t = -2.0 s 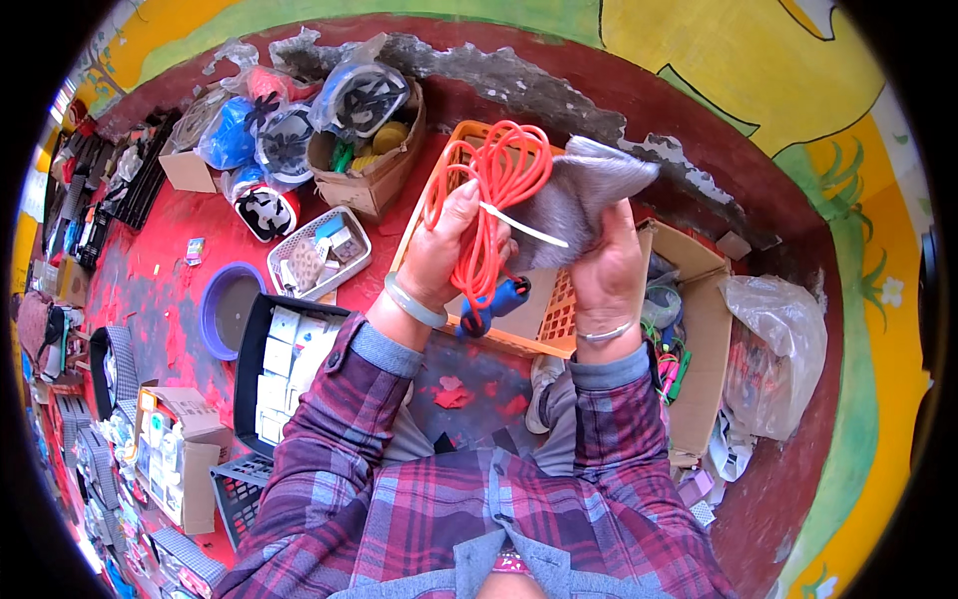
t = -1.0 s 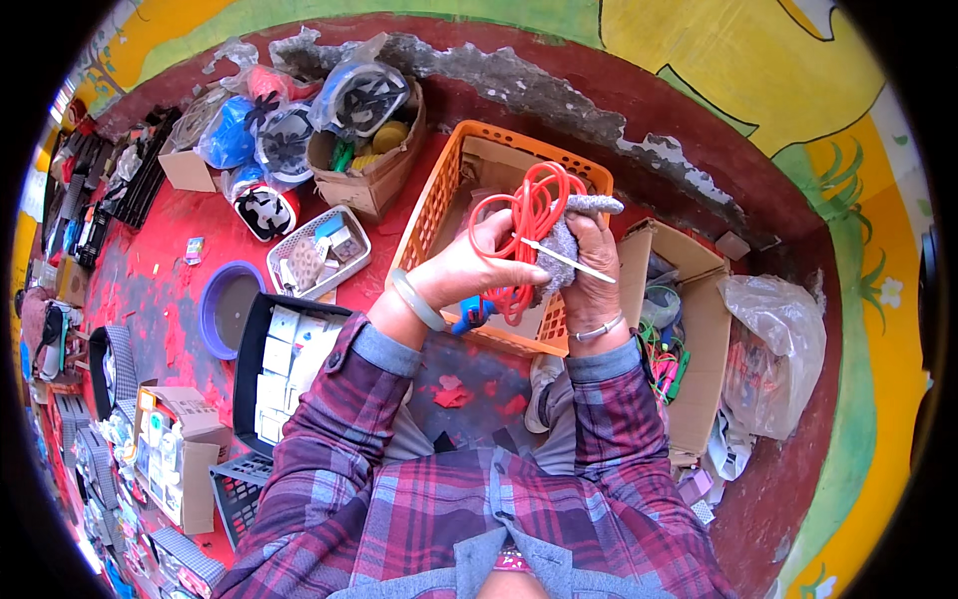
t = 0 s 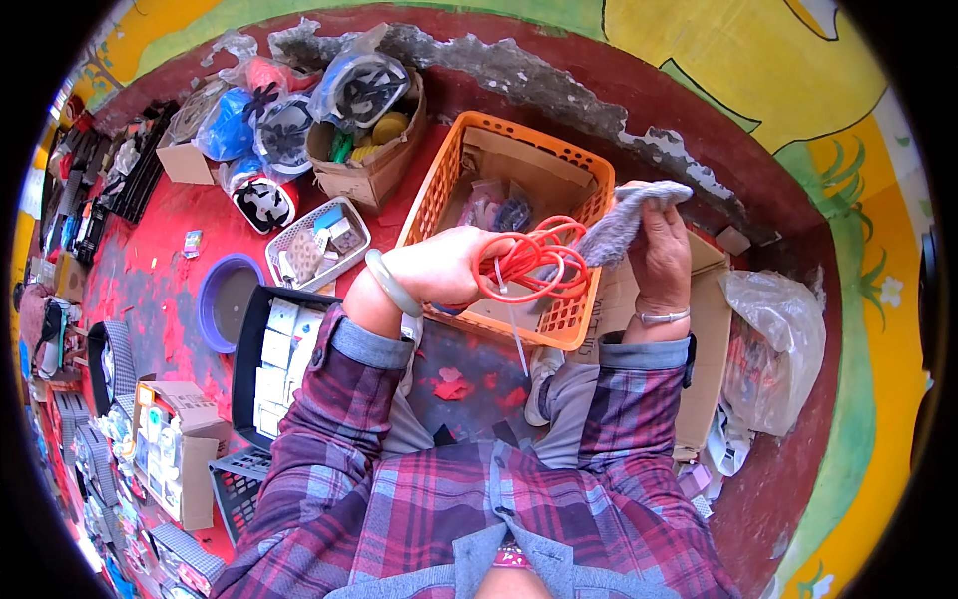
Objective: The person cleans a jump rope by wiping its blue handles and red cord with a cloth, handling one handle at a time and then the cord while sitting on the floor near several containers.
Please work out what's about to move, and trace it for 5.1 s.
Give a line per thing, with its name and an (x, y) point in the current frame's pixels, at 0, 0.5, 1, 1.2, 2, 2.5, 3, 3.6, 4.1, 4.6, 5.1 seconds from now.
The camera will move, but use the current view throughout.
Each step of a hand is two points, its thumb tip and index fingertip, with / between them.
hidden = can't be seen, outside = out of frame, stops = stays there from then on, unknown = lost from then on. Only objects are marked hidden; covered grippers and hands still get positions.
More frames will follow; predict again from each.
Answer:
red jump rope with blue handles: (521, 261) (521, 260) (503, 227) (511, 219) (490, 207) (471, 167) (458, 176) (445, 177) (505, 173) (528, 235) (506, 171)
gray cloth: (623, 220) (532, 204) (630, 228) (601, 199) (622, 195) (466, 221) (508, 234) (425, 258) (457, 249) (546, 193) (492, 237)
left hand: (502, 297)/(534, 264) (500, 276)/(510, 250) (513, 248)/(528, 217) (523, 242)/(530, 217) (448, 171)/(496, 177) (476, 200)/(506, 185) (437, 158)/(466, 149) (432, 172)/(460, 167) (478, 187)/(516, 186) (514, 205)/(533, 208) (442, 179)/(512, 188)
right hand: (645, 202)/(626, 182) (542, 221)/(540, 217) (694, 196)/(663, 183) (627, 186)/(598, 158) (670, 197)/(643, 176) (487, 236)/(478, 192) (527, 237)/(509, 211) (456, 280)/(430, 241) (489, 244)/(475, 210) (563, 197)/(568, 181) (501, 228)/(494, 212)

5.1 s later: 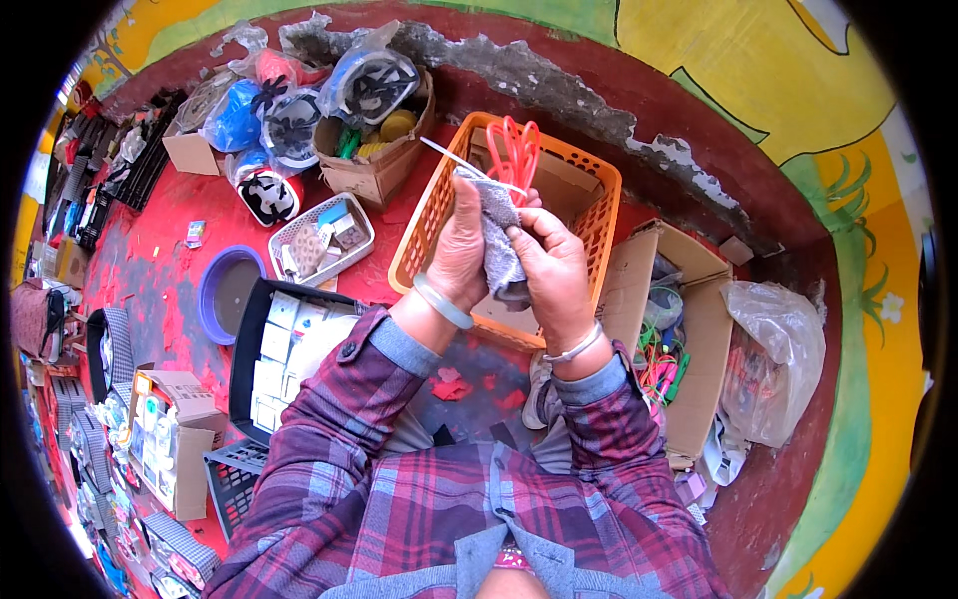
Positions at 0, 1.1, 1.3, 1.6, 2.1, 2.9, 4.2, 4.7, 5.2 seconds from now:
red jump rope with blue handles: (515, 174) (523, 203) (531, 212) (521, 199) (512, 204) (510, 204) (557, 245) (552, 247) (525, 170)
gray cloth: (498, 240) (558, 241) (557, 213) (536, 196) (574, 219) (596, 259) (595, 280) (596, 279) (517, 199)
left hand: (451, 179)/(520, 191) (526, 209)/(540, 182) (542, 231)/(549, 191) (524, 220)/(532, 180) (498, 200)/(527, 173) (492, 198)/(527, 179) (533, 244)/(566, 241) (541, 241)/(558, 248) (495, 183)/(539, 191)
right hand: (508, 230)/(501, 214) (583, 213)/(582, 186) (579, 206)/(580, 179) (539, 217)/(542, 190) (604, 194)/(590, 173) (627, 199)/(606, 198) (633, 196)/(620, 190) (624, 197)/(611, 199) (529, 211)/(533, 178)

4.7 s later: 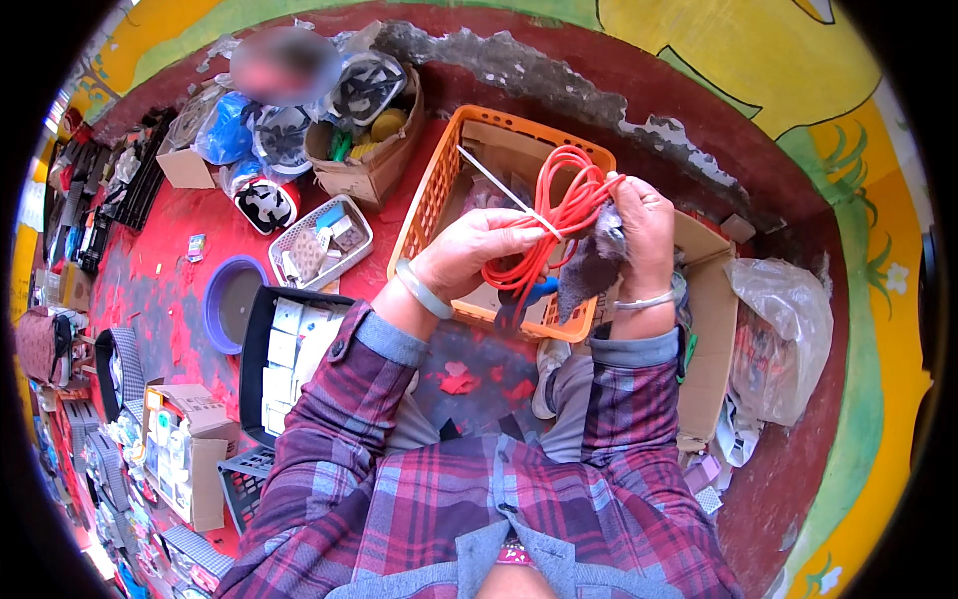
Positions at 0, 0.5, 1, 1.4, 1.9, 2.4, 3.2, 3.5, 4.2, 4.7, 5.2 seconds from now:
red jump rope with blue handles: (545, 234) (513, 158) (462, 181) (483, 188) (499, 195) (485, 179) (422, 168) (437, 168) (502, 239) (455, 183) (456, 185)
gray cloth: (593, 264) (506, 188) (490, 208) (522, 212) (524, 213) (569, 235) (593, 219) (484, 234) (535, 242) (596, 201) (531, 197)
left hand: (532, 229)/(551, 234) (484, 174)/(529, 179) (436, 147)/(482, 143) (483, 178)/(500, 171) (497, 186)/(526, 176) (465, 163)/(509, 156) (397, 145)/(433, 132) (414, 155)/(447, 145) (510, 183)/(548, 197) (430, 156)/(457, 162) (499, 177)/(511, 169)
right hand: (615, 179)/(602, 182) (519, 199)/(522, 166) (510, 204)/(500, 185) (537, 208)/(535, 185) (534, 216)/(526, 192) (585, 206)/(564, 189) (624, 172)/(597, 155) (474, 226)/(475, 201) (538, 192)/(512, 203) (647, 178)/(607, 163) (523, 210)/(532, 171)

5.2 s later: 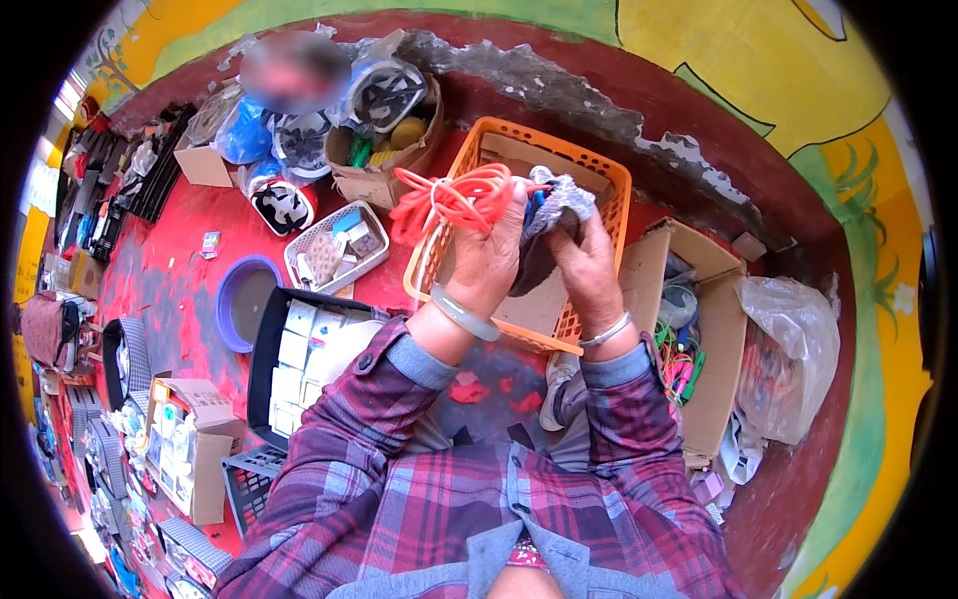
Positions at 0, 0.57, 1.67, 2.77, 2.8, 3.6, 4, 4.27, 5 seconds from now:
red jump rope with blue handles: (479, 198) (504, 202) (471, 184) (503, 200) (503, 197) (506, 191) (519, 201) (510, 196) (434, 165)
gray cloth: (551, 213) (560, 280) (657, 224) (538, 273) (538, 273) (559, 278) (534, 288) (531, 279) (620, 222)
left hand: (522, 192)/(533, 184) (538, 203)/(554, 187) (463, 164)/(484, 166) (492, 183)/(512, 190) (485, 179)/(504, 186) (506, 186)/(513, 183) (537, 209)/(540, 204) (516, 197)/(519, 185) (399, 144)/(417, 140)
right hand: (543, 225)/(552, 187) (604, 216)/(556, 207) (742, 215)/(716, 196) (532, 238)/(541, 200) (532, 244)/(539, 211) (557, 246)/(566, 213) (538, 238)/(571, 185) (535, 239)/(557, 186) (652, 198)/(649, 189)

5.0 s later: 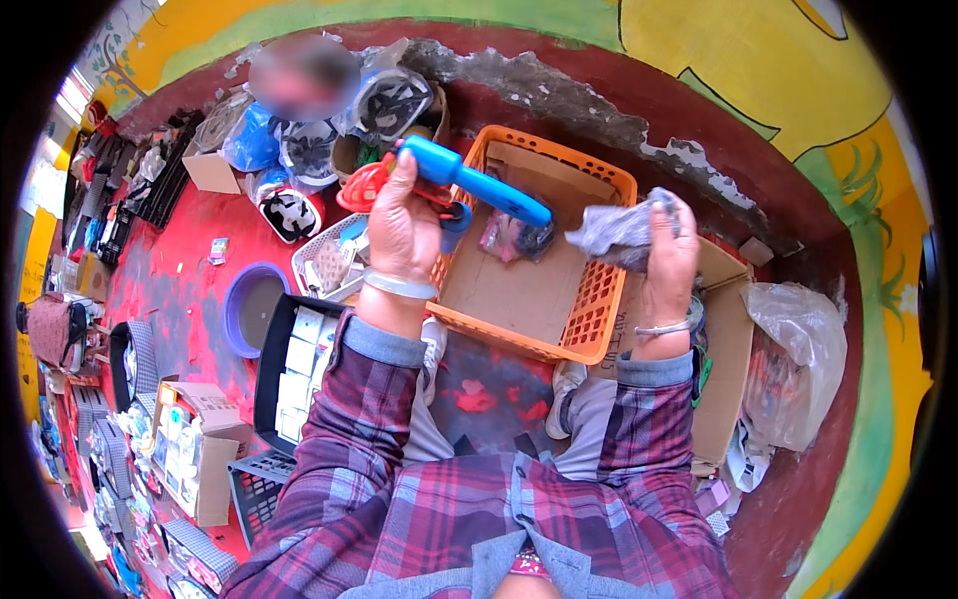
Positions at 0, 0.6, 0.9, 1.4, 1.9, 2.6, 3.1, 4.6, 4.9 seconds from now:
red jump rope with blue handles: (434, 177) (489, 202) (514, 222) (452, 230) (496, 222) (500, 217) (476, 220) (519, 276) (530, 257)
gray cloth: (621, 229) (528, 230) (570, 226) (518, 255) (552, 253) (540, 283) (529, 292) (549, 253) (622, 228)
left hand: (399, 156)/(418, 152) (506, 208)/(530, 200) (488, 192)/(524, 192) (406, 169)/(460, 179) (501, 206)/(533, 194) (533, 223)/(528, 206) (487, 192)/(472, 178) (530, 218)/(549, 213) (520, 210)/(547, 207)
right hand: (653, 205)/(650, 195) (521, 216)/(541, 184) (594, 198)/(568, 204) (522, 262)/(524, 207) (581, 211)/(549, 219) (533, 246)/(518, 229) (514, 273)/(506, 264) (563, 217)/(560, 211) (676, 204)/(645, 192)

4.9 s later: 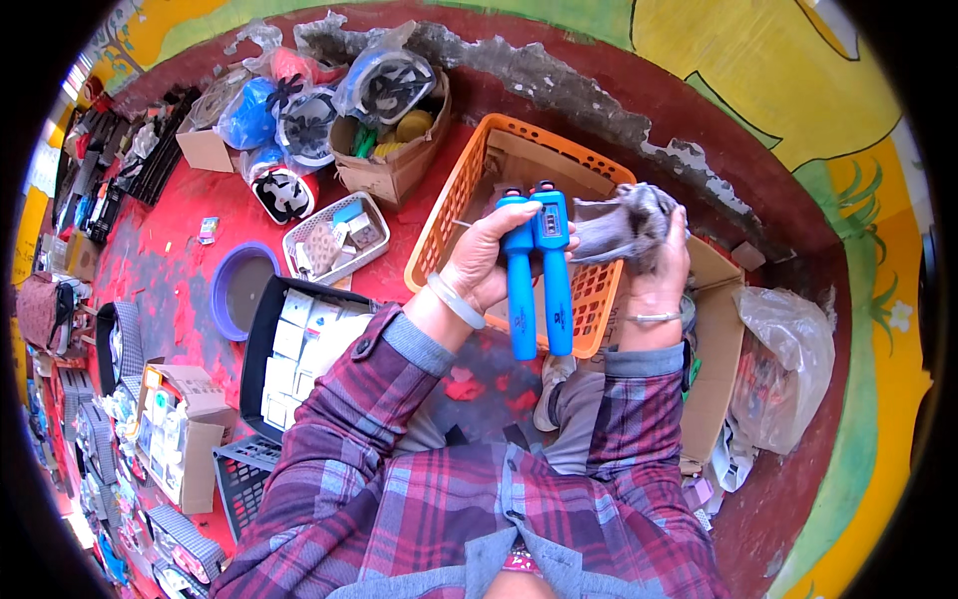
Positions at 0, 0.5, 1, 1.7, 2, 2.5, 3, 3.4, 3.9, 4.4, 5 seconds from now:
red jump rope with blue handles: (536, 247) (529, 240) (523, 232) (506, 228) (512, 233) (517, 249) (542, 271) (524, 246) (536, 257) (535, 257) (530, 249)
gray cloth: (626, 225) (610, 194) (613, 212) (557, 266) (568, 258) (562, 198) (594, 221) (602, 253) (582, 246) (572, 242) (571, 249)
left hand: (530, 199)/(555, 198) (518, 187)/(541, 190) (511, 183)/(531, 182) (469, 176)/(540, 168) (482, 182)/(546, 177) (499, 189)/(532, 189) (531, 210)/(559, 212) (501, 189)/(538, 198) (533, 217)/(548, 210) (542, 220)/(553, 208) (543, 216)/(550, 197)
right hand: (681, 205)/(651, 190) (601, 215)/(623, 184) (623, 220)/(615, 198) (535, 259)/(529, 242) (563, 239)/(551, 234) (540, 232)/(551, 190) (609, 202)/(600, 189) (614, 237)/(614, 223) (574, 231)/(570, 216) stops

